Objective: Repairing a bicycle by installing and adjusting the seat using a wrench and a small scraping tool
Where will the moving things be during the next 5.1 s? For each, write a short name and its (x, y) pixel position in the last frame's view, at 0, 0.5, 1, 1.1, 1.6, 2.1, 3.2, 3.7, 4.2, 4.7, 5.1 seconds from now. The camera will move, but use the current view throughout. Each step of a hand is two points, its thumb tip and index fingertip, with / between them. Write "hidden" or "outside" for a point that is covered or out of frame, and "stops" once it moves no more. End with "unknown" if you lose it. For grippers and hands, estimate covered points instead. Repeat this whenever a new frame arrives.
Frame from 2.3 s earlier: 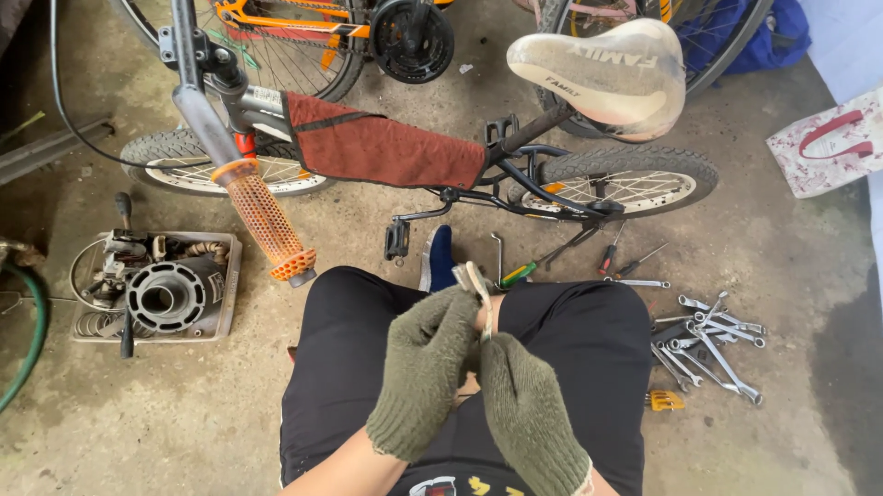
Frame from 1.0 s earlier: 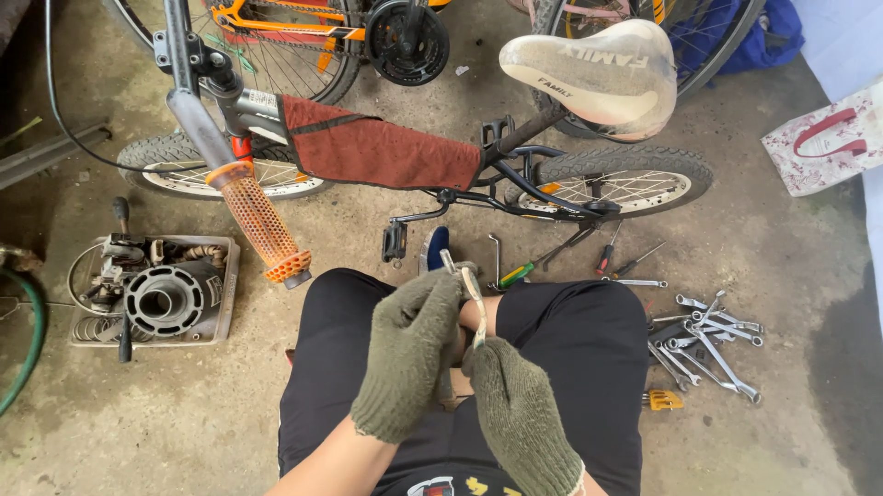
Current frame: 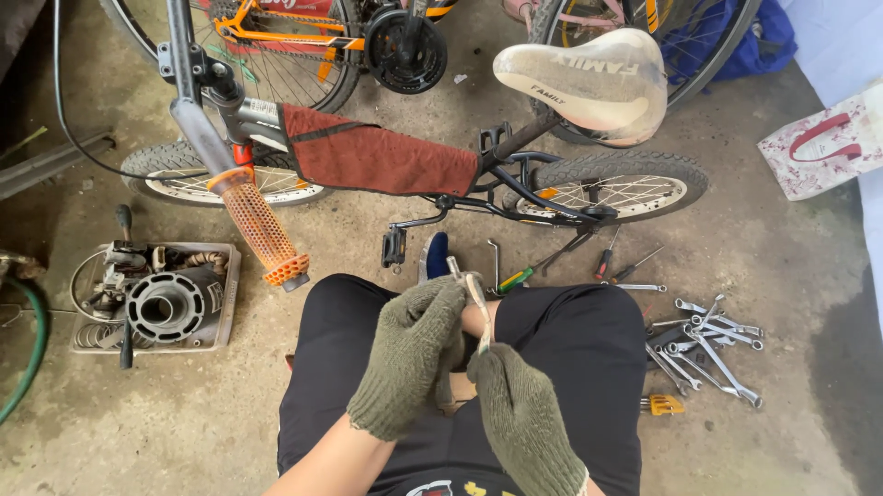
old white and green toothbrush: (484, 317) (487, 306) (486, 301) (479, 310) (490, 314) (488, 304) (540, 270) (555, 269) (527, 296) (505, 323) (501, 324)
small silver bolt: (454, 269) (464, 278) (461, 270) (450, 264) (456, 271) (461, 274) hidden (492, 298) (473, 291) (479, 292) (473, 288)
left hand: (459, 297)/(482, 294) (468, 309)/(483, 319) (470, 300)/(484, 310) (456, 293)/(478, 292) (465, 298)/(482, 308) (469, 302)/(485, 311) (482, 328)/(491, 353) (474, 321)/(494, 326) (459, 314)/(483, 317) (458, 314)/(474, 336) (455, 310)/(480, 313)
right hand: (481, 364)/(471, 374) (483, 360)/(472, 362) (478, 356)/(467, 358) (476, 360)/(467, 364) (482, 362)/(470, 368) (481, 359)/(471, 361) (506, 326)/(493, 315) (524, 320)/(505, 284) (531, 330)/(526, 306) (524, 342)/(518, 318) (521, 343)/(514, 318)

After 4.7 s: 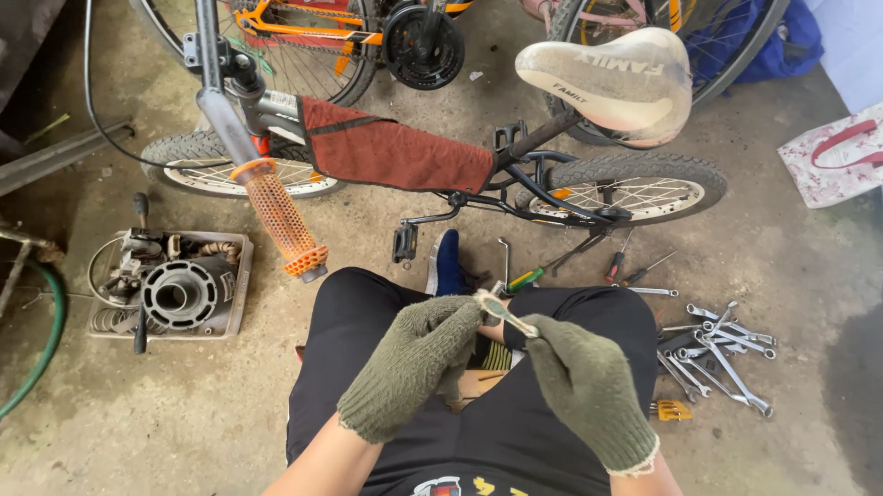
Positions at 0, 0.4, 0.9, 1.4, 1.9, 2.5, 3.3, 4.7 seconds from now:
old white and green toothbrush: (519, 324) (515, 324) (521, 308) (532, 284) (531, 281) (525, 285) (572, 303) (498, 311)
small silver bolt: (494, 292) (488, 288) (484, 302) (485, 299) (480, 294) (500, 311) (494, 306) (470, 275)
left hand: (473, 314)/(488, 336) (470, 310)/(494, 313) (472, 320)/(493, 321) (469, 317)/(488, 314) (467, 318)/(485, 309) (486, 330)/(498, 321) (488, 322)/(511, 326) (469, 297)/(492, 286)
right hand: (537, 344)/(531, 319) (534, 344)/(528, 319) (536, 328)/(533, 307) (539, 316)/(537, 300) (536, 314)/(536, 296) (511, 321)/(508, 297) (502, 322)/(504, 301) (498, 352)/(479, 355)

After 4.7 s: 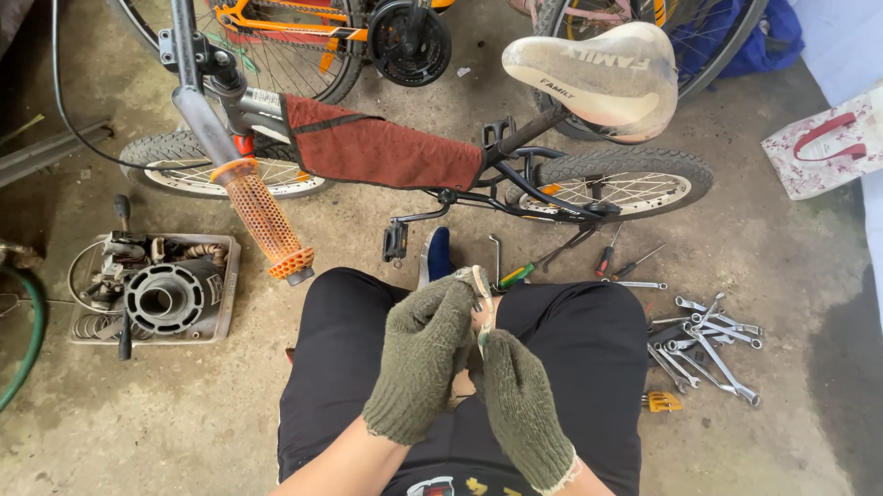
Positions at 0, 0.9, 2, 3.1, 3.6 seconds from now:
old white and green toothbrush: (490, 310) (483, 327) (490, 323) (491, 313) (473, 329)
small silver bolt: (461, 274) (450, 267) (457, 274) (460, 277) (437, 264)
left hand: (460, 297)/(483, 285) (452, 288)/(476, 276) (457, 292)/(475, 291) (461, 297)/(478, 304) (440, 283)/(461, 271)
right hand: (490, 351)/(471, 354) (483, 360)/(471, 370) (490, 359)/(473, 374) (486, 354)/(471, 369) (476, 359)/(463, 378)

